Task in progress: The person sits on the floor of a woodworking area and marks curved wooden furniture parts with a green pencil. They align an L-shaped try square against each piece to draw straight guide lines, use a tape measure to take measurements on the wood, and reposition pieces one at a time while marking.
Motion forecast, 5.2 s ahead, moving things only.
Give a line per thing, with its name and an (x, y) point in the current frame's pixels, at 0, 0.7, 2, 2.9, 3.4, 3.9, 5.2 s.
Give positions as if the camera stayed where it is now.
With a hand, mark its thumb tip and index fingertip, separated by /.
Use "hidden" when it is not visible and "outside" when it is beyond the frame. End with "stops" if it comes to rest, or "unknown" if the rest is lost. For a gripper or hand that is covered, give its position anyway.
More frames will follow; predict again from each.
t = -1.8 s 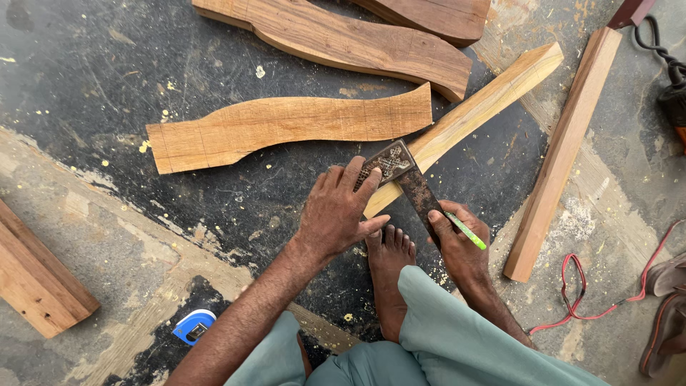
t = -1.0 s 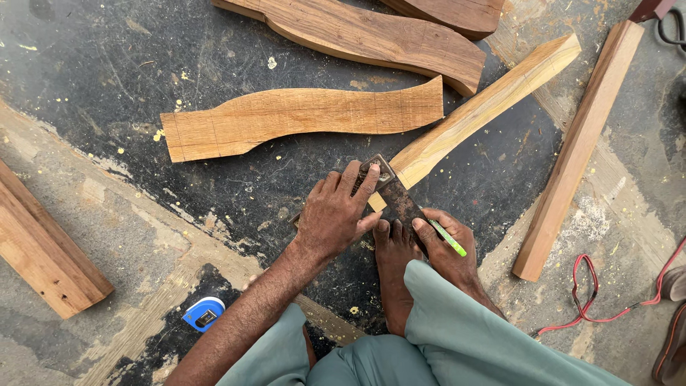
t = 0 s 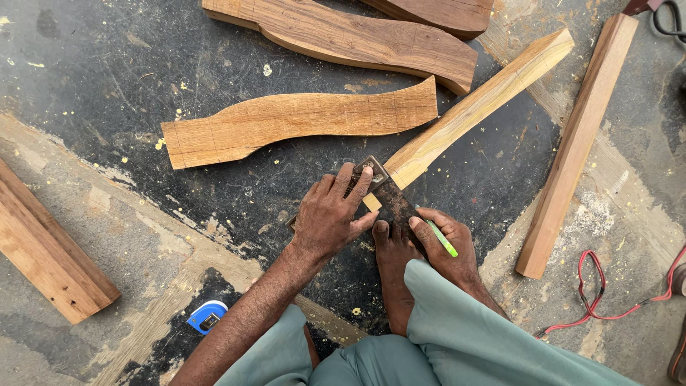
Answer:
metal L-shaped try square: (383, 187) (382, 187) (382, 185) (321, 248) (316, 246) stops
green pencil: (441, 238) (446, 238) (399, 239) (462, 217) (461, 138) (385, 173) (481, 147)
curved light wooden leg with a dark knot: (471, 109) (471, 109) (471, 109) (471, 109) (438, 137) (366, 157) (330, 164)
left hand: (375, 217)/(367, 169) (375, 217)/(367, 169) (377, 215)/(367, 168) (303, 260)/(277, 229) (317, 225)/(299, 197) (232, 203)/(235, 186) (173, 188)/(151, 170)
right hand: (414, 222)/(411, 214) (416, 221)/(414, 213) (380, 224)/(382, 218) (444, 203)/(442, 188) (451, 135)/(447, 128) (363, 181)/(377, 168) (456, 145)/(465, 131)

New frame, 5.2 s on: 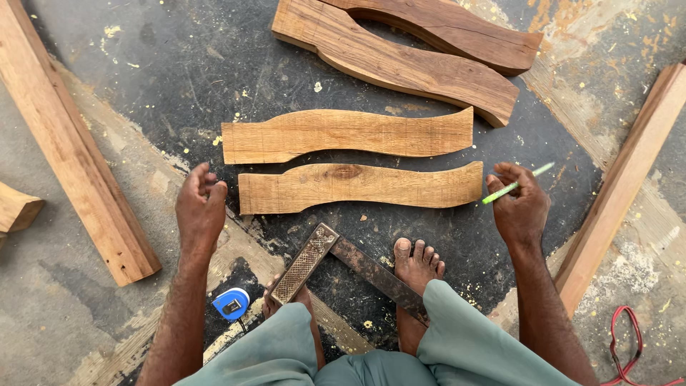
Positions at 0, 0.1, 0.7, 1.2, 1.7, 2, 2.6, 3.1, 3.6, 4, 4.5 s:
green pencil: (517, 183) (506, 163) (491, 131) (486, 176) (478, 185) (479, 182) (477, 124) (501, 218) (488, 225) (485, 178) (486, 180)
curved light wooden leg with a dark knot: (362, 183) (362, 183) (362, 183) (357, 183) (350, 188) (351, 187) (346, 128) stops
curved light wooden leg with plain grain: (349, 130) (349, 130) (350, 128) (349, 130) (349, 130) (349, 130) (346, 128) (367, 236) (365, 228) (360, 180) (361, 182)
left hand: (220, 185)/(204, 166) (224, 177)/(203, 137) (227, 159)/(218, 107) (237, 209)/(237, 184) (229, 212)/(229, 186) (230, 206)/(232, 184) (246, 155)/(242, 116) (231, 212)/(245, 241) (246, 210)/(236, 214) (246, 172)/(227, 162) (254, 171)/(232, 154)
right hand: (491, 178)/(501, 166) (476, 169)/(489, 146) (468, 158)/(472, 122) (473, 204)/(469, 161) (461, 213)/(458, 173) (460, 213)/(462, 170) (458, 154)/(452, 125) (468, 240)/(483, 206) (458, 244)/(481, 199) (450, 195)/(478, 152) (450, 193)/(479, 158)

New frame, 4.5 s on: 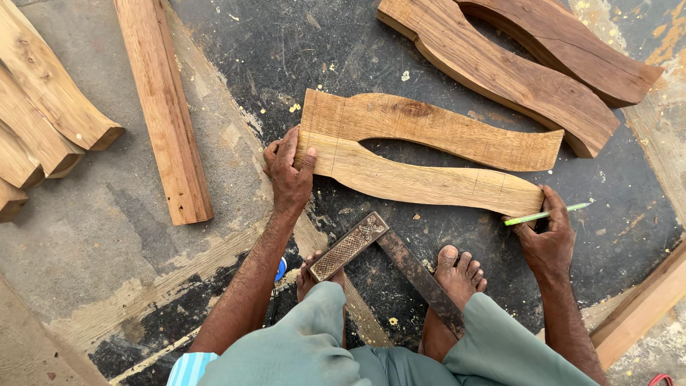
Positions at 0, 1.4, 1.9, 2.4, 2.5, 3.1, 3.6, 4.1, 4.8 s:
green pencil: (547, 213) (547, 217) (571, 267) (563, 265) (550, 261) (561, 162) (535, 163) (563, 146) (553, 174)
curved light wooden leg with a dark knot: (433, 125) (433, 125) (433, 125) (433, 125) (433, 125) (432, 126) (411, 145) (420, 147) (428, 138)
curved light wooden leg with plain grain: (420, 184) (404, 187) (408, 190) (408, 193) stops
left hand: (317, 150)/(299, 128) (300, 148)/(286, 139) (234, 173)/(253, 194) (248, 177)/(261, 194) (258, 178)/(265, 192) (313, 144)/(309, 78) (315, 142)/(305, 93) (285, 79)/(277, 112) (293, 109)/(292, 78)
right hand: (504, 217)/(544, 189) (514, 213)/(548, 197) (544, 243)/(565, 243) (535, 244)/(557, 242) (525, 244)/(545, 240) (534, 182)/(545, 149) (516, 186)/(517, 150) (556, 140)/(540, 161) (521, 178)/(533, 162)

